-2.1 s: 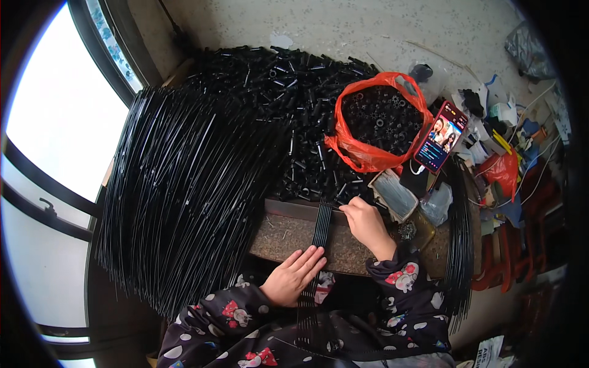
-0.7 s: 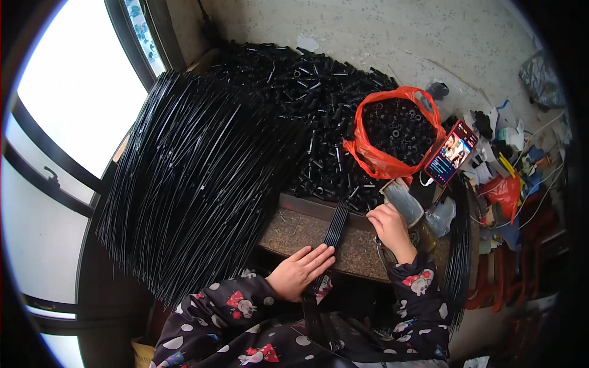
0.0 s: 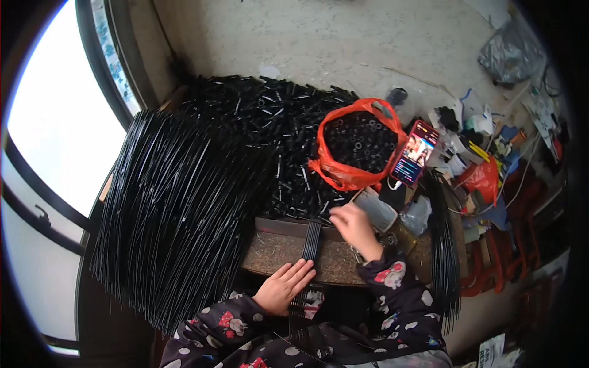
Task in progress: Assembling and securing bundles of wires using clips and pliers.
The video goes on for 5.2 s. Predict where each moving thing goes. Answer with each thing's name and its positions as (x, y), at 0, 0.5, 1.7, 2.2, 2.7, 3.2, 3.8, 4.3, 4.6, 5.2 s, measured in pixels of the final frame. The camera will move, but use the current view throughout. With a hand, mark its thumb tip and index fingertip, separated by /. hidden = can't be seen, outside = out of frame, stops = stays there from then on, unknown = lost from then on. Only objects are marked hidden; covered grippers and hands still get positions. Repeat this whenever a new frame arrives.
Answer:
bundle of thin black ribs: (301, 285) (304, 288) (304, 292) (306, 290) (354, 338) (308, 268) (330, 296) (319, 313) (321, 307) (315, 318)
thin silver wire: hidden hidden (328, 226) hidden hidden hidden hidden (322, 275) (323, 270) (316, 278)
left hand: (302, 303)/(314, 270) (298, 308)/(313, 276) (302, 314)/(315, 276) (312, 318)/(311, 277) (318, 312)/(329, 287) (295, 248)/(308, 263) (356, 283)/(359, 252) (311, 201)/(322, 186) (306, 162)/(307, 158) (295, 202)/(292, 203)
right hand: (338, 217)/(339, 214) (367, 214)/(366, 214) (341, 225)/(341, 222) (327, 271)/(314, 231) outside (337, 276)/(314, 284) (334, 281)/(322, 277) (334, 274)/(327, 272) (336, 269)/(328, 268) (331, 278)/(326, 275)

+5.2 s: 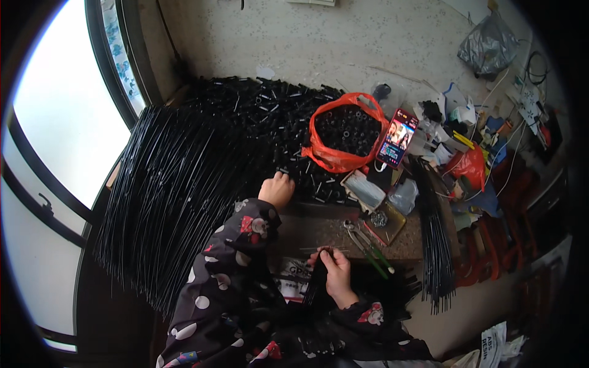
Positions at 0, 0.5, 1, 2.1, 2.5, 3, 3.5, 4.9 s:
bundle of thin black ribs: (313, 293) (311, 304) (307, 310) stops
black plastic tube runner: (283, 172) (293, 230) (302, 253) (305, 254) (302, 254) (304, 256) (303, 258) (308, 262)
black plastic tube runner: hidden (278, 227) (281, 252) (278, 250) (275, 251) (275, 254) (281, 259) (306, 239)
thin silver wire: (311, 248) (330, 254) (315, 257) (310, 259) (308, 261) (308, 261) (310, 260) (322, 262)
left hand: (289, 186)/(286, 187) (301, 225)/(302, 226) (299, 258)/(302, 251) (298, 263)/(299, 253) (296, 259)/(297, 252) (297, 262)/(300, 253) (303, 267)/(301, 255) (306, 245)/(319, 241)
right hand: (326, 251)/(320, 250) (323, 259)/(319, 258) (319, 260)/(316, 257) (312, 264)/(314, 259) (311, 265)/(313, 260) (311, 264)/(313, 259) (310, 264)/(310, 260) (308, 271)/(306, 271)

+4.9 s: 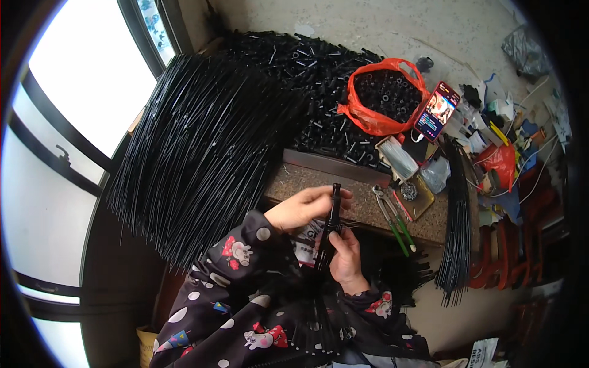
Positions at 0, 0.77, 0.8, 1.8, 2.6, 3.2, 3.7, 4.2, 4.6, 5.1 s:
bundle of thin black ribs: (322, 271) (317, 273) (318, 272) (347, 242) (319, 252) (320, 243) (319, 244) (318, 228) (341, 229) (333, 218)
black plastic tube runner: (333, 224) (322, 230) (322, 228) hidden hidden hidden hidden hidden hidden hidden
black plastic tube runner: (336, 197) (323, 203) (323, 202) (363, 208) (338, 210) (329, 200) (328, 199) (323, 205) (351, 215) (345, 200)
left hand: (335, 202)/(348, 201) (328, 214)/(327, 213) (327, 214)/(327, 212) (332, 227)/(343, 213) (329, 238)/(331, 224) (330, 222)/(326, 212) (332, 241)/(335, 205) (333, 230)/(335, 221) (342, 231)/(345, 212) (353, 229)/(352, 206)
right hand: (332, 233)/(329, 232) (327, 235)/(325, 232) (326, 235)/(324, 232) (347, 240)/(347, 229) (326, 240)/(332, 233) (327, 226)/(335, 223) (323, 230)/(335, 226) (329, 228)/(343, 209) (354, 225)/(358, 231) (386, 244)/(387, 228)

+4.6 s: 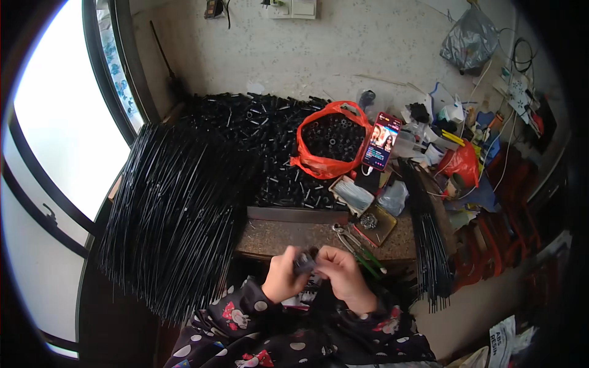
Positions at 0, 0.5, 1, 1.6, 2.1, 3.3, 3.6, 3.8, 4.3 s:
bundle of thin black ribs: (305, 267) (290, 259) (260, 242) (235, 244) (255, 244) (258, 237) (250, 247) (255, 251) (273, 257)
green-handled pliers: (357, 249) (349, 252) (330, 261) (304, 273) (315, 290) (306, 284) (310, 276) (306, 284) (343, 212)
black plastic tube runner: (311, 254) (297, 243) (265, 216) (233, 228) (259, 225) (267, 217) (252, 229) (255, 231) (274, 238)
left hand: (307, 269)/(305, 252) (309, 265)/(304, 246) (298, 271)/(276, 205) (280, 282)/(271, 223) (289, 283)/(283, 236) (293, 258)/(278, 237) (292, 261)/(279, 231) (287, 256)/(274, 233) (292, 270)/(285, 256)
right hand: (314, 261)/(319, 266) (358, 272)/(356, 258) (355, 286)/(357, 276) (329, 292)/(331, 278) (327, 316)/(322, 307) (311, 310)/(300, 291) (305, 295)/(307, 287) (305, 302)/(307, 293) (324, 263)/(329, 236)

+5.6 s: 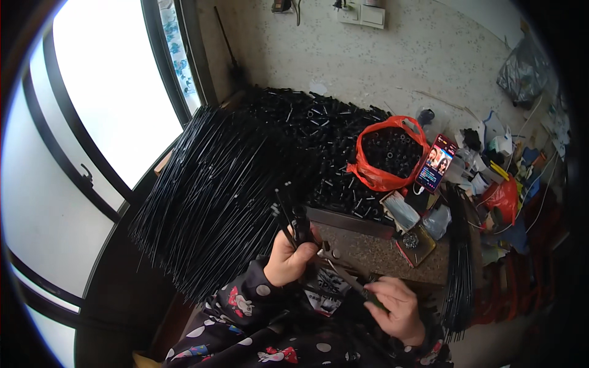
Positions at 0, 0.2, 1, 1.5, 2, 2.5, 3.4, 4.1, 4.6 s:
bundle of thin black ribs: (299, 241) (309, 241) (313, 237) (314, 246) (316, 239) (326, 244) (336, 244) (335, 256) (356, 265)
green-handled pliers: (350, 276) (364, 274) (339, 283) (353, 284) (370, 268) (358, 293) (396, 231) (397, 227) (433, 228)
black plastic tube runner: (300, 219) (312, 217) (319, 223) (319, 228) (329, 231) (341, 230) (340, 242) (342, 247) (370, 259)
left hand: (317, 247)/(318, 235) (320, 241)/(329, 241) (330, 243)/(331, 232) (343, 269)/(334, 236) (346, 279)/(339, 230) (356, 270)/(344, 246) (365, 263)/(361, 235) (361, 271)/(355, 252) (373, 285)/(374, 258)
right hand: (372, 304)/(376, 297) (378, 303)/(384, 295) (352, 311)/(353, 288) (356, 301)/(366, 276) (374, 288)/(384, 264) (352, 316)/(340, 297) (407, 247)/(411, 240) (412, 240)/(412, 237) (398, 247)/(405, 242)

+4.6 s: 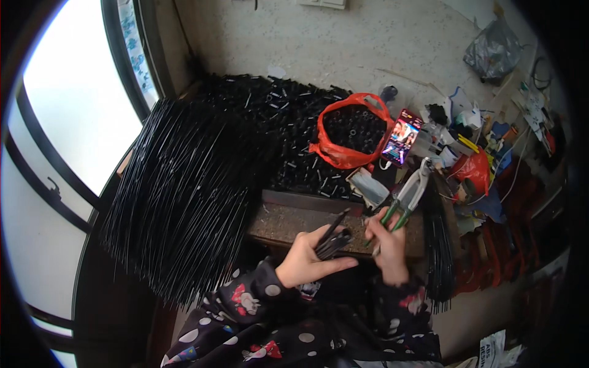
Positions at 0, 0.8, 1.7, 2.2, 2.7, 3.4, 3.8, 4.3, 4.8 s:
bundle of thin black ribs: (329, 246) (325, 248) (282, 229) (297, 232) (287, 236) (250, 245) (384, 272) (353, 247) (369, 239)
green-handled pliers: (405, 201) (395, 266) (327, 274) (338, 272) (332, 273) (362, 235) (360, 231) stops
black plastic tube runner: (343, 237) (342, 233) (287, 209) (310, 217) (294, 223) hidden hidden hidden hidden
left hand: (350, 264)/(347, 236) (354, 265)/(332, 214) (319, 252)/(311, 220) (325, 245)/(311, 232) (324, 243)/(308, 228) (143, 195)/(162, 208) (305, 264)/(318, 272) (358, 254)/(354, 242) (358, 166)/(357, 162)
right hand: (371, 222)/(377, 218) (334, 256)/(349, 250) (333, 295)/(320, 272) (339, 291)/(336, 280) (329, 288)/(327, 280) (367, 252)/(377, 234) (486, 264)/(469, 248) (363, 247)/(365, 239) (388, 231)/(380, 227)

